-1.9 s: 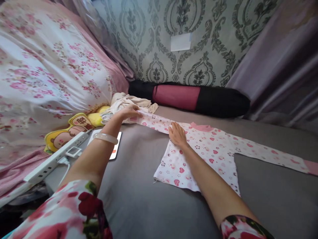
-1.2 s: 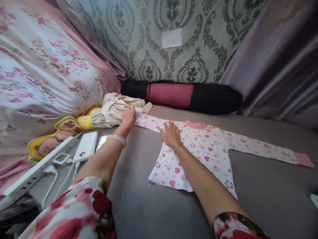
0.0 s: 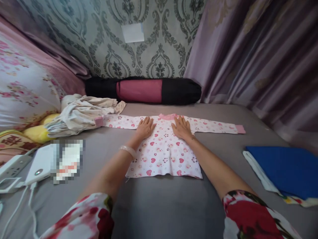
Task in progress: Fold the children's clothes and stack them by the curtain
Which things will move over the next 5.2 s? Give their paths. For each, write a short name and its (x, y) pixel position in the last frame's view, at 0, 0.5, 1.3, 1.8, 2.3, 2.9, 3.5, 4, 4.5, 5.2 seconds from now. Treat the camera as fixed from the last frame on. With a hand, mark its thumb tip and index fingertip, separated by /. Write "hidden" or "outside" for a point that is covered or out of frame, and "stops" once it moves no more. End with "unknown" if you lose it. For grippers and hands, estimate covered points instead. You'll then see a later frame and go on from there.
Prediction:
left hand: (155, 124)/(153, 120) (137, 141)/(133, 143) (133, 165)/(123, 174) (156, 154)/(157, 150) (167, 138)/(164, 132) (164, 123)/(162, 119) (164, 123)/(162, 118) (164, 123)/(162, 118) (178, 121)/(179, 121) (197, 129)/(193, 122)
right hand: (172, 124)/(175, 118) (198, 144)/(199, 150) (198, 168)/(209, 179) (184, 161)/(181, 157) (174, 141)/(176, 133) (174, 124)/(178, 118) (198, 116)/(197, 112) (224, 125)/(228, 120) (224, 123)/(229, 119) (235, 110)/(239, 103)

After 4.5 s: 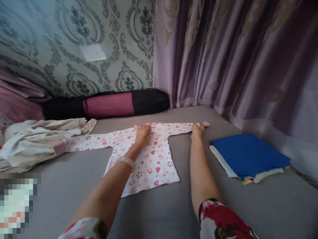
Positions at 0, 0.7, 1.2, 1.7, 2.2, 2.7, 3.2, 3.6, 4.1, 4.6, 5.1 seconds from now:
pink patterned child's long-sleeve shirt: (145, 154) (141, 155) (138, 155) stops
left hand: (150, 130)/(152, 129) (170, 133)/(166, 127) (171, 133)/(166, 126) (128, 132)/(128, 131) (126, 130)/(123, 127) (132, 136)/(135, 133) (125, 136)/(126, 130) (127, 138)/(126, 133) (128, 137)/(126, 134) (133, 139)/(133, 136) (133, 138)/(134, 134)
right hand: (192, 124)/(195, 119) (193, 111)/(197, 105) (176, 109)/(178, 102) (150, 120)/(153, 110) (131, 152)/(130, 144) (159, 123)/(157, 122) (155, 130)/(153, 125) (149, 135)/(150, 130) (156, 132)/(159, 127) (153, 130)/(158, 124) (147, 130)/(149, 124)

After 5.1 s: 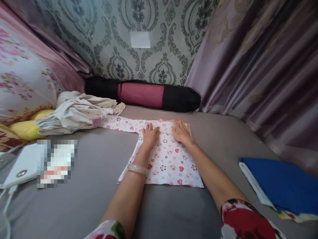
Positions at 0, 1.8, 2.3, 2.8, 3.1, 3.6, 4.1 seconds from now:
left hand: (159, 131)/(159, 127) (112, 123)/(110, 124) (106, 127)/(106, 127) (108, 124)/(108, 122) (108, 121)/(111, 120) (113, 112)/(112, 110) (133, 106)/(131, 102)
right hand: (173, 127)/(175, 121) (137, 130)/(135, 126) (115, 134)/(113, 131) (118, 134)/(115, 131) (123, 131)/(116, 127) (140, 127)/(142, 125) (143, 119)/(144, 116)

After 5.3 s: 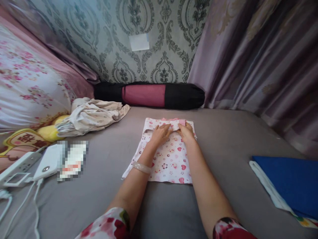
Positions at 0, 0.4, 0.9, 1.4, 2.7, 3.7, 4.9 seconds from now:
left hand: (170, 130)/(172, 125) (154, 130)/(156, 124) (159, 126)/(161, 121) (161, 128)/(160, 124) (163, 127)/(165, 122) (144, 134)/(140, 130) (129, 172)/(137, 162)
right hand: (177, 124)/(179, 121) (182, 126)/(183, 121) (182, 124)/(182, 117) (167, 130)/(167, 125) (180, 125)/(177, 120) (194, 136)/(197, 136) (203, 173)/(194, 169)

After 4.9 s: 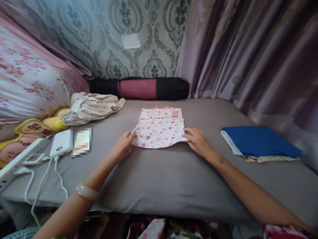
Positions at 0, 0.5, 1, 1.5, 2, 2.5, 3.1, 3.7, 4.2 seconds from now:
pink patterned child's long-sleeve shirt: (160, 128) (161, 131) (160, 130) (161, 125) stops
left hand: (132, 144)/(137, 138) (131, 148)/(133, 149) (131, 137)/(131, 138) (138, 117)/(139, 121) (140, 112)/(140, 114) (140, 115)/(138, 116) (157, 121)/(158, 117) (156, 120)/(152, 116) (153, 120)/(148, 116)
right hand: (187, 139)/(181, 138) (192, 147)/(182, 145) (188, 136)/(186, 140) (182, 118)/(182, 123) (181, 114)/(183, 116) (183, 116)/(185, 117) (159, 121)/(157, 116) (161, 120)/(163, 115) (171, 120)/(174, 115)

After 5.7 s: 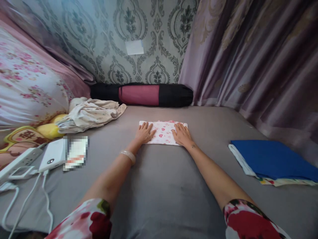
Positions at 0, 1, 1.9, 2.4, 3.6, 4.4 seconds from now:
left hand: (155, 131)/(152, 125) (162, 132)/(159, 127) (149, 133)/(148, 129) (138, 133)/(139, 131) (137, 133)/(139, 132) (133, 134)/(136, 128)
right hand: (173, 131)/(175, 125) (168, 130)/(170, 125) (160, 129)/(162, 124) (156, 129)/(158, 124) (144, 127)/(146, 122) (137, 128)/(138, 123)

